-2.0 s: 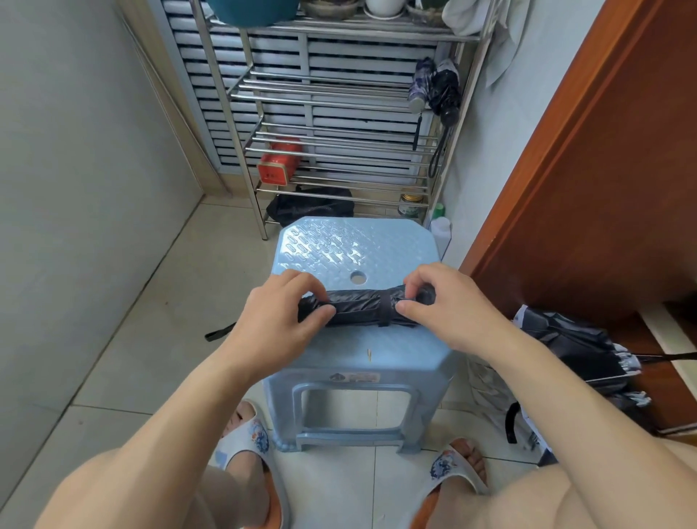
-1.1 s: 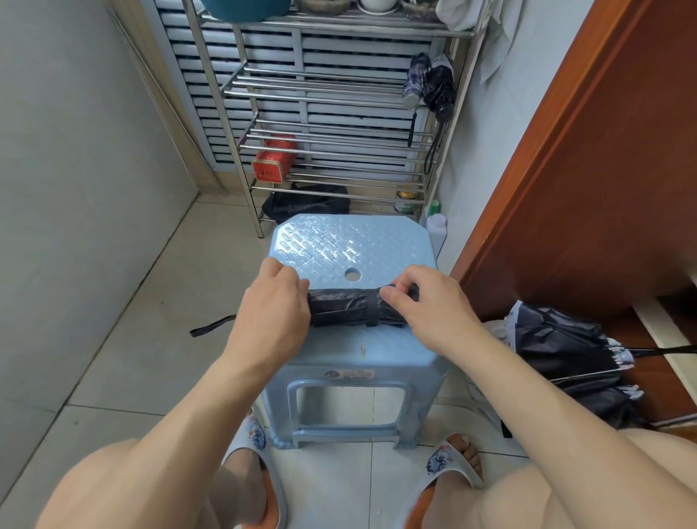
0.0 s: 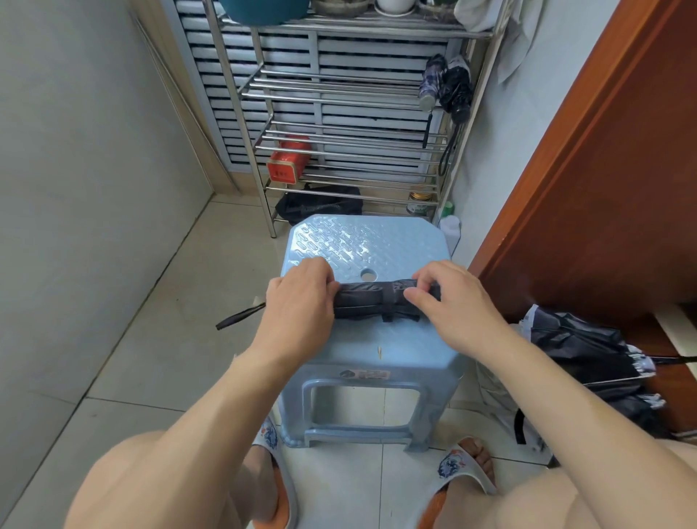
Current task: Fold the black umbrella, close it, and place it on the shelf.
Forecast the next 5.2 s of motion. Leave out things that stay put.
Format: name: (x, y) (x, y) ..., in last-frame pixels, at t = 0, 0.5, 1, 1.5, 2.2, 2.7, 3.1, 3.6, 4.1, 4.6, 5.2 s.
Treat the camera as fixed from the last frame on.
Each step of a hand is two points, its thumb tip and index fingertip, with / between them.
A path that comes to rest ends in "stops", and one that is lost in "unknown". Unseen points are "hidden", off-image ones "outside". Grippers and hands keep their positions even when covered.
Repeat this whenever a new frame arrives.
black folding umbrella: (359, 300) (362, 302) (334, 396) (316, 453) (332, 528) outside outside outside outside (356, 452) outside
left hand: (322, 281)/(327, 285) (351, 317)/(343, 283) (313, 318)/(322, 278) (253, 256)/(262, 271) (320, 370)/(300, 359) (340, 388)/(307, 373) (320, 402)/(299, 384) (255, 406)/(281, 404) (276, 391)/(307, 392) (318, 355)/(311, 339) (411, 382)/(362, 398)
right hand: (406, 289)/(420, 297) (396, 318)/(395, 277) (391, 359)/(397, 365) (373, 386)/(382, 401) (383, 391)/(376, 335) (389, 352)/(394, 363) (406, 388)/(399, 402) (394, 369)/(398, 386) (398, 382)/(364, 369) (427, 347)/(422, 344) (411, 370)/(416, 365)

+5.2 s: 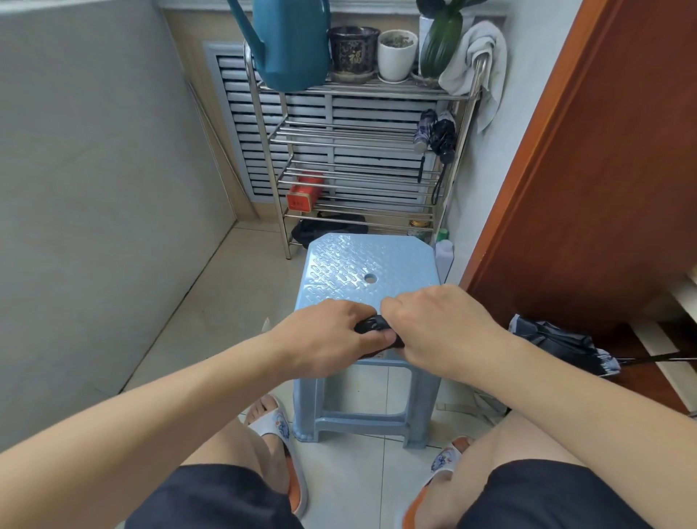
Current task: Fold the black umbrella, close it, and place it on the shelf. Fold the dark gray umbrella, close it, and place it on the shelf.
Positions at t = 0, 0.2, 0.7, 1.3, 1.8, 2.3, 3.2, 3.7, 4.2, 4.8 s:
black folding umbrella: (370, 329) (363, 347) (369, 323) (370, 317) (372, 227) (379, 197) (407, 127) (410, 131) stops
left hand: (395, 328)/(363, 341) (393, 315)/(371, 342) (345, 316)/(344, 313) (309, 315)/(332, 311) (398, 213)/(404, 238) (352, 153)/(383, 176) (357, 220)/(350, 231) (364, 215)/(359, 222) (432, 353)/(428, 343) (445, 332)/(442, 325)
right hand: (397, 329)/(399, 321) (419, 330)/(407, 327) (405, 331)/(412, 321) (429, 353)/(437, 338) (395, 266)/(389, 290) (415, 203)/(409, 240) (401, 143)/(394, 150) (436, 227)/(434, 223) (610, 454)/(607, 455) (640, 344)/(652, 341)

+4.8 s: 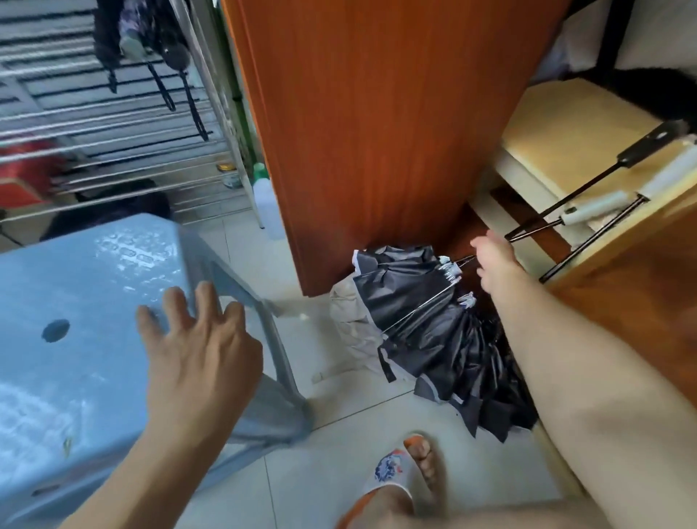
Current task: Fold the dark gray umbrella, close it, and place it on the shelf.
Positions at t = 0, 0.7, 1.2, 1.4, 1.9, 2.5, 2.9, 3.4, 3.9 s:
dark gray umbrella with light trim: (412, 289) (407, 293) (408, 323) (362, 294) outside outside outside outside outside
left hand: (223, 356)/(215, 348) (226, 353)/(216, 357) (185, 332)/(206, 342) outside/(48, 279) unknown
right hand: (471, 243)/(482, 232) (468, 252)/(474, 255) (528, 148)/(514, 162) outside unknown

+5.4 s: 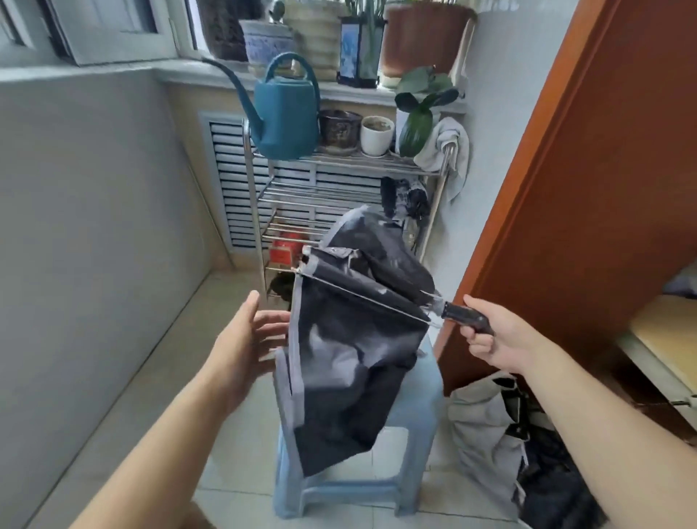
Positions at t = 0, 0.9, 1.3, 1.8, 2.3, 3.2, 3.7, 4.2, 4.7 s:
dark gray umbrella with light trim: (357, 322) (354, 349) (363, 339) (360, 343) (360, 339) (368, 342) (370, 343) (369, 344) (364, 338)
left hand: (260, 295)/(292, 327) (313, 300)/(304, 290) (334, 309)/(345, 285) (329, 317)/(340, 298) (312, 300)/(323, 271) (328, 310)/(340, 284) (328, 321)/(340, 297) (323, 313)/(334, 293) (334, 292)/(327, 275)
right hand: (464, 301)/(460, 316) (376, 337)/(373, 323) (389, 340)/(379, 315) (377, 328)/(389, 279) (390, 319)/(392, 290) (419, 330)/(429, 300) (417, 327)/(425, 310) (411, 326)/(417, 303) (405, 280)/(408, 276)

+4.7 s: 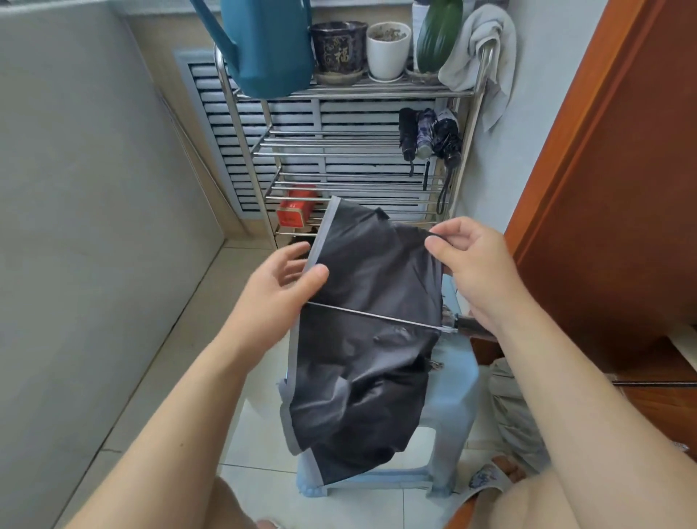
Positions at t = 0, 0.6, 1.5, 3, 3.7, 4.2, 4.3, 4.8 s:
dark gray umbrella with light trim: (368, 325) (365, 336) (367, 325) (376, 323) (384, 335) (381, 339) (385, 340) (387, 338)
left hand: (323, 267)/(315, 243) (314, 273)/(319, 279) (296, 287)/(305, 285) (314, 302)/(310, 299) (322, 282)/(328, 269) (295, 275)/(303, 274) (305, 279)/(303, 271) (318, 306)/(325, 283)
right hand: (424, 242)/(428, 237) (434, 272)/(441, 261) (444, 250)/(441, 247) (459, 263)/(454, 236) (461, 270)/(453, 240) (469, 254)/(461, 236) (461, 255)/(460, 239) (472, 254)/(470, 244)

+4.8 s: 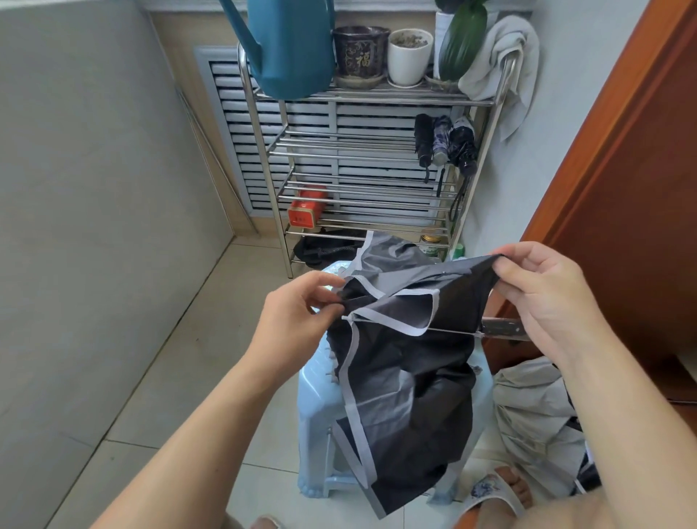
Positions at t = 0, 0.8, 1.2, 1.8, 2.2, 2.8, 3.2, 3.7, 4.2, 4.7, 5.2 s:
left hand: (337, 308)/(345, 286) (399, 196)/(410, 203) (363, 245)/(345, 269) (377, 259)/(376, 253) (377, 253)/(394, 227) (366, 260)/(387, 235) (366, 261)/(392, 238) (367, 259)/(392, 238) (343, 268)/(333, 257) (337, 307)/(340, 299) (347, 289)/(349, 301)
right hand: (493, 263)/(492, 254) (483, 271)/(484, 260) (450, 274)/(452, 276) (473, 276)/(475, 270) (466, 286)/(469, 274) (460, 262)/(462, 242) (467, 267)/(471, 246) (474, 260)/(473, 242) (441, 261)/(437, 267) (462, 250)/(453, 252) (449, 265)/(440, 256)

